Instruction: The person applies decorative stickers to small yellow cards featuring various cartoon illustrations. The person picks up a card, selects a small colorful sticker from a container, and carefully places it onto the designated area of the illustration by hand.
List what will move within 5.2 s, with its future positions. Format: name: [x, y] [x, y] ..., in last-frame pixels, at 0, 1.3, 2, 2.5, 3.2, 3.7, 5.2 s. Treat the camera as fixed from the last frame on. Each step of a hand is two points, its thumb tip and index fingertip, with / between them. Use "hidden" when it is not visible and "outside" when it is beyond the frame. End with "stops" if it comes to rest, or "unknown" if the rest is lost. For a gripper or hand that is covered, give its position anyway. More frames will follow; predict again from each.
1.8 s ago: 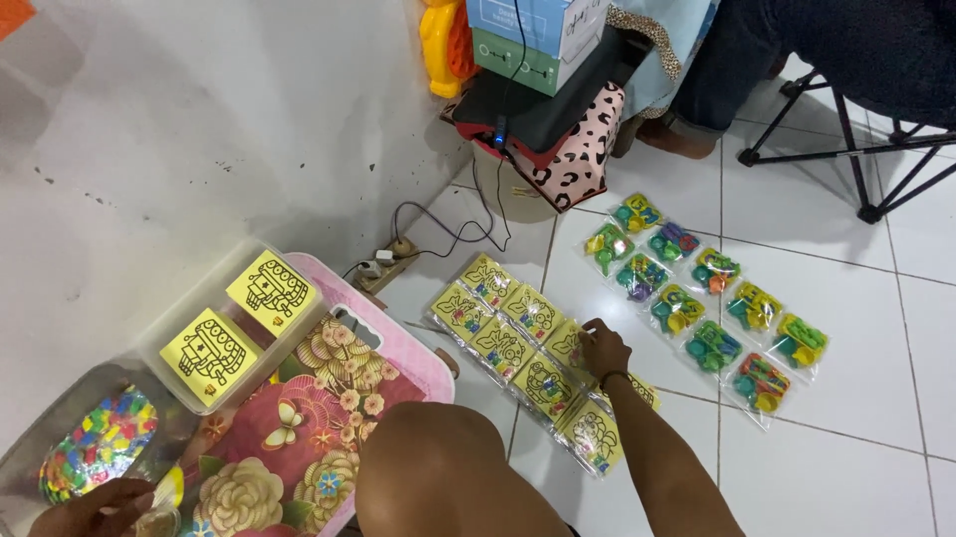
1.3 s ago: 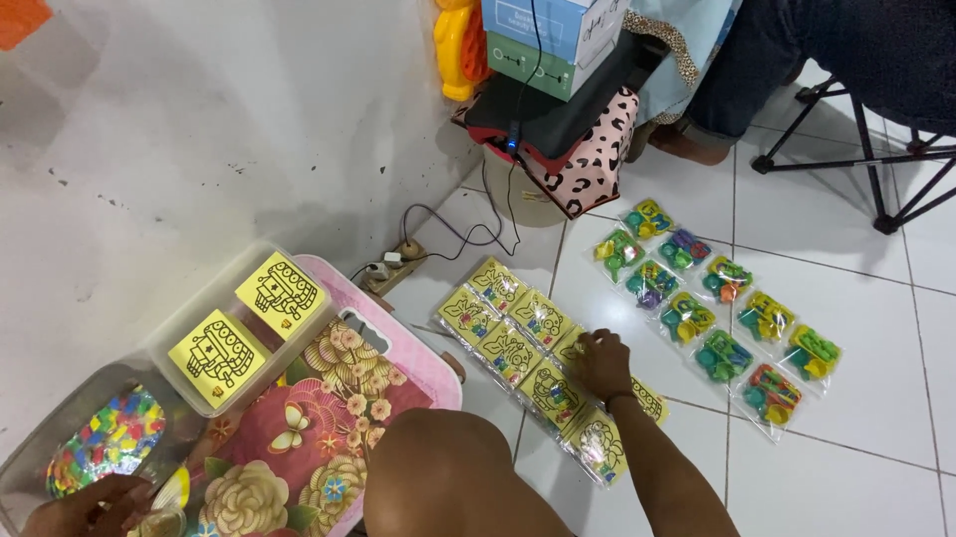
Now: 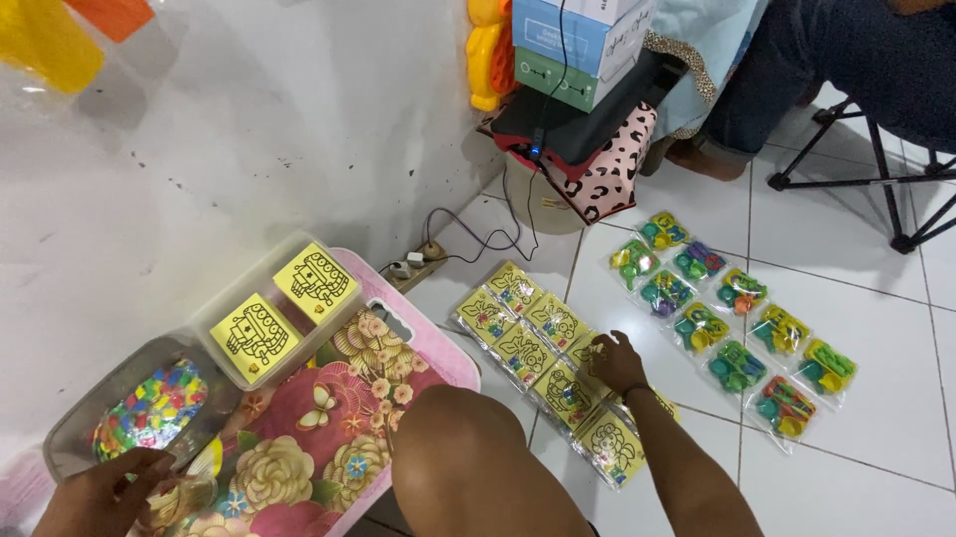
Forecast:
small clear plastic sleeve: hidden hidden hidden hidden outside outside [109, 467]
left hand: [163, 463]/[162, 464] outside outside outside outside outside/[26, 504] [135, 493]/[128, 421]
right hand: [594, 354]/[594, 344] [282, 488]/[292, 465] [316, 459]/[324, 446] [321, 446]/[331, 439] [329, 452]/[336, 424] [197, 490]/[184, 446] [117, 462]/[88, 414]

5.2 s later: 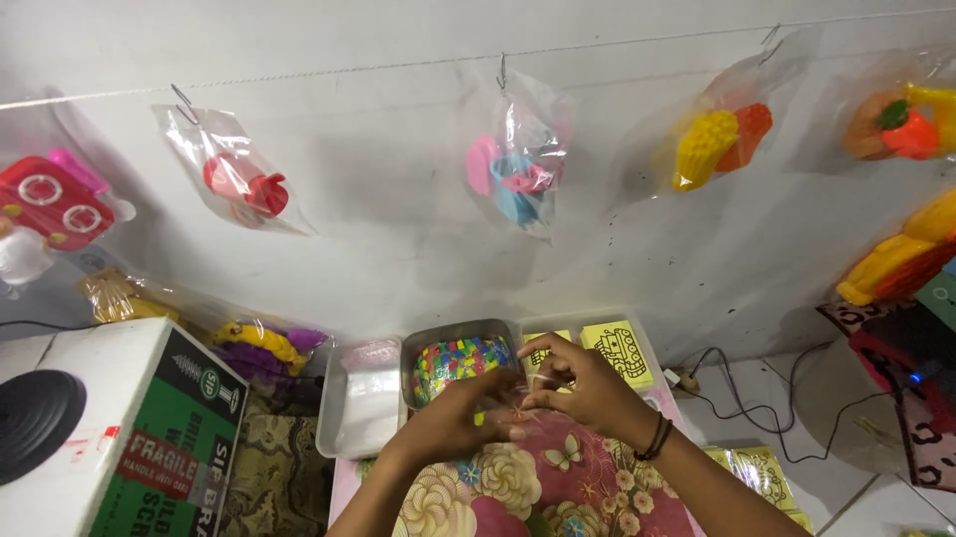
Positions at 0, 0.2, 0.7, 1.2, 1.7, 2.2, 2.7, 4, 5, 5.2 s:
small clear plastic sleeve: [511, 403] [510, 406] [514, 391] [513, 394] [506, 383] [503, 379] [507, 398] [505, 379] [494, 390] [492, 389]
left hand: [526, 436]/[524, 379] [524, 431]/[520, 429] [510, 407]/[481, 415] [511, 407]/[490, 413] [499, 378]/[508, 366] [496, 388]/[490, 393] [502, 394]/[494, 401] [500, 389]/[492, 404] [491, 383]/[482, 400] [484, 385]/[476, 400]
right hand: [520, 405]/[519, 361] [520, 403]/[521, 356] [547, 346]/[539, 360] [533, 390]/[525, 385] [536, 383]/[538, 389] [556, 356]/[534, 382] [536, 374]/[542, 367] [555, 339]/[533, 370] [598, 382]/[602, 353] [605, 376]/[607, 347]

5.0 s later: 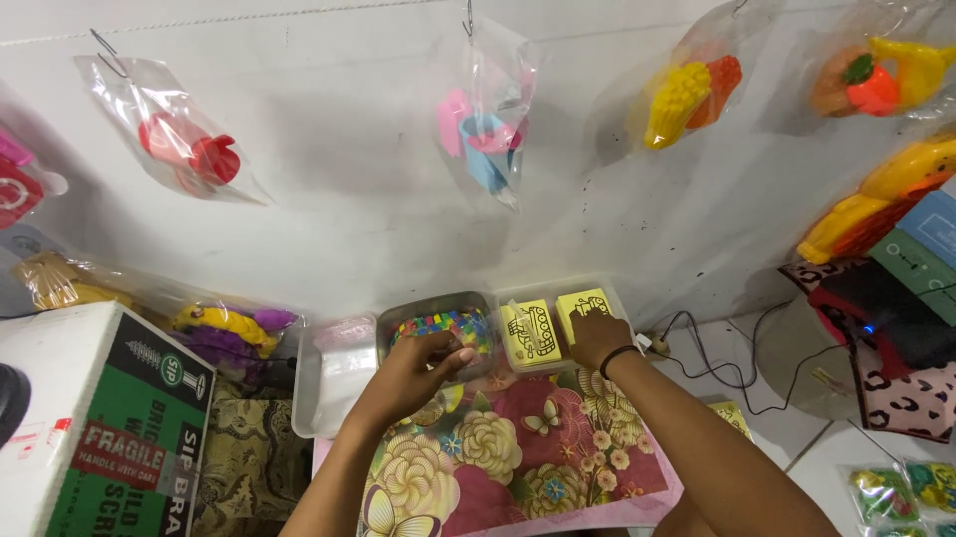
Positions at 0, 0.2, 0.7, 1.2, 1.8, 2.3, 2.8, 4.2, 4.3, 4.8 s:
yellow card with tank drawing: [529, 333] [529, 333] [526, 329] [526, 324] [527, 323] [528, 323] [526, 324] [539, 274] [537, 275] [530, 286]
small clear plastic sleeve: [471, 358] [468, 358] [467, 354] [470, 354] [470, 356] [469, 356] [467, 355] [462, 337] stops
left hand: [468, 351]/[459, 369] [460, 354]/[453, 370] [461, 350]/[454, 367] [463, 351]/[458, 366] [464, 354]/[457, 369] [463, 355]/[458, 369] [462, 353]/[458, 367] [455, 331]/[453, 352] stops
right hand: [573, 348]/[576, 320] [580, 342]/[581, 314] [538, 353]/[552, 347] [539, 337]/[554, 325] [543, 327]/[549, 320] [543, 330]/[550, 326] [538, 330]/[544, 324] [566, 285]/[572, 263] [565, 284]/[570, 265] [563, 289]/[562, 271]

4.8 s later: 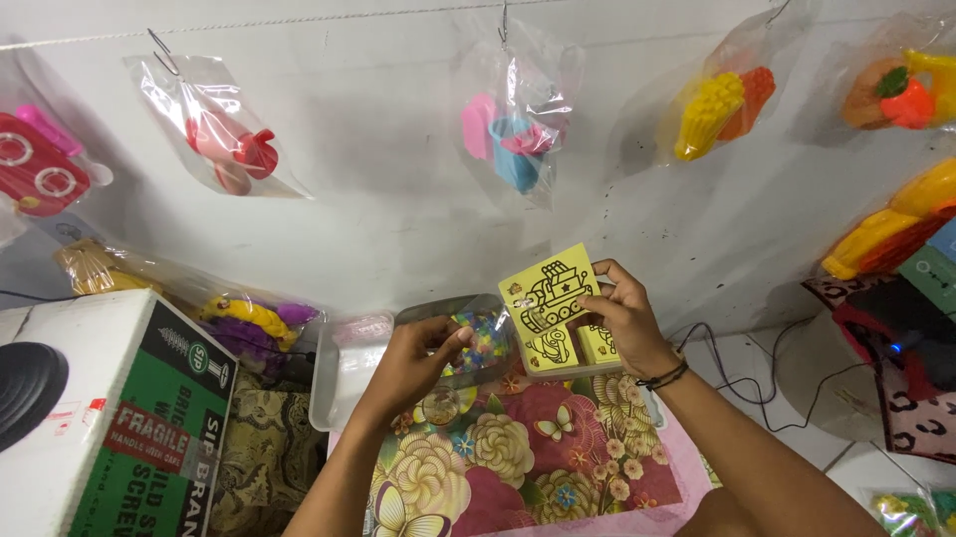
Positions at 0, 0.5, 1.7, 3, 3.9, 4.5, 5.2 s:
yellow card with tank drawing: [551, 291] [554, 287] [543, 297] [515, 325] [500, 348] [493, 359] [486, 374]
small clear plastic sleeve: [478, 337] [478, 335] [470, 331] [479, 351] [478, 366] [480, 369] [484, 375]
left hand: [471, 330]/[468, 351] [473, 329]/[469, 350] [463, 326]/[458, 343] [478, 339]/[482, 342] [479, 347]/[484, 350] [478, 347]/[482, 353] [485, 359]/[485, 365]
right hand: [581, 296]/[581, 278] [582, 292]/[582, 271] [573, 303]/[573, 285] [554, 313]/[546, 289] [543, 331]/[528, 311] [536, 339]/[522, 328] [528, 350]/[518, 342]

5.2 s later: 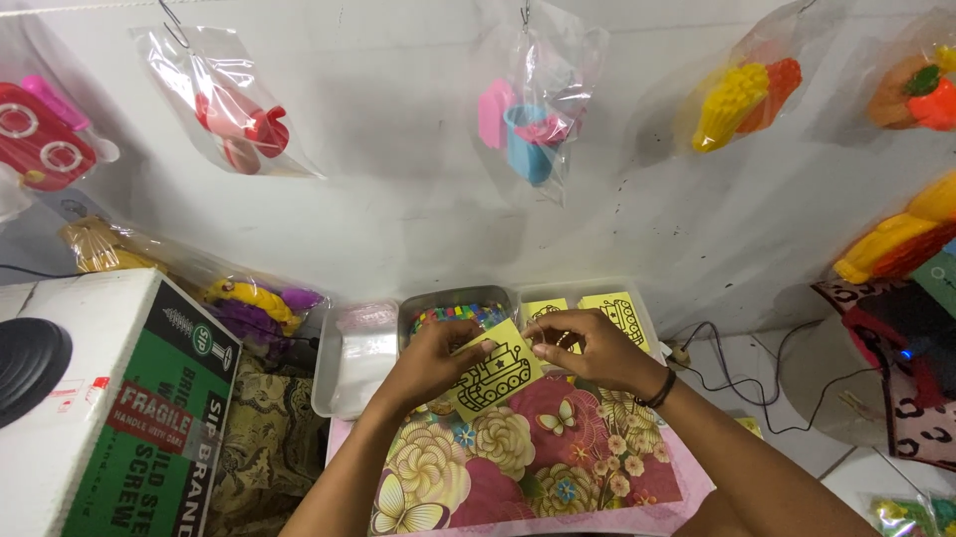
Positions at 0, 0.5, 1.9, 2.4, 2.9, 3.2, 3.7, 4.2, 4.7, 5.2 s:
yellow card with tank drawing: [491, 367] [483, 379] [481, 369] [492, 370] [487, 371] [485, 373] [476, 362] [462, 347] [464, 350] [440, 343]
small clear plastic sleeve: [488, 368] [486, 376] [485, 366] [495, 367] [490, 368] [488, 370] [482, 359] [468, 343] [469, 345] [446, 339]
left hand: [490, 352]/[490, 358] [490, 357]/[486, 364] [485, 351]/[482, 353] [492, 355]/[490, 356] [489, 349]/[486, 352] [490, 348]/[488, 353] [484, 337]/[484, 340] [460, 326]/[459, 337] [466, 328]/[464, 340] [437, 327]/[435, 329]
right hand: [534, 345]/[524, 336] [532, 355]/[522, 347] [540, 331]/[538, 339] [536, 347]/[520, 342] [537, 351]/[517, 338] [536, 353]/[517, 344] [538, 340]/[533, 349] [568, 347]/[556, 323] [572, 370]/[568, 348] [543, 351]/[552, 333]

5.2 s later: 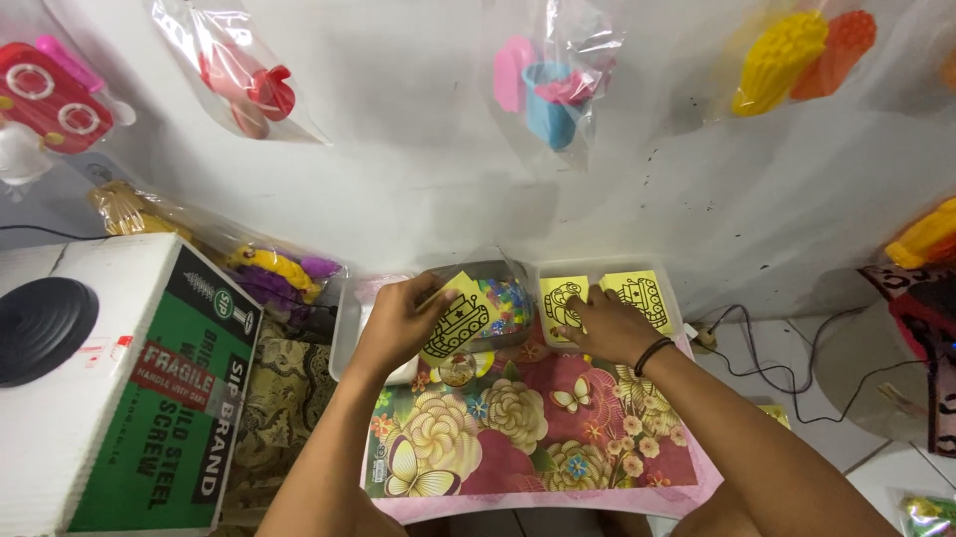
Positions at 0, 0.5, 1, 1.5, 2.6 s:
yellow card with tank drawing: [453, 316] [432, 325] stops
small clear plastic sleeve: [459, 312] [438, 320] [435, 321] [435, 326] [433, 318]
left hand: [450, 300]/[448, 302] [439, 307]/[436, 307] [433, 306]/[432, 306] [436, 311]/[437, 311] [430, 304]/[428, 305]
right hand: [560, 328]/[570, 310] [507, 354]/[502, 340] [486, 389]/[487, 391] [472, 381]/[478, 383] [508, 363]/[511, 363]

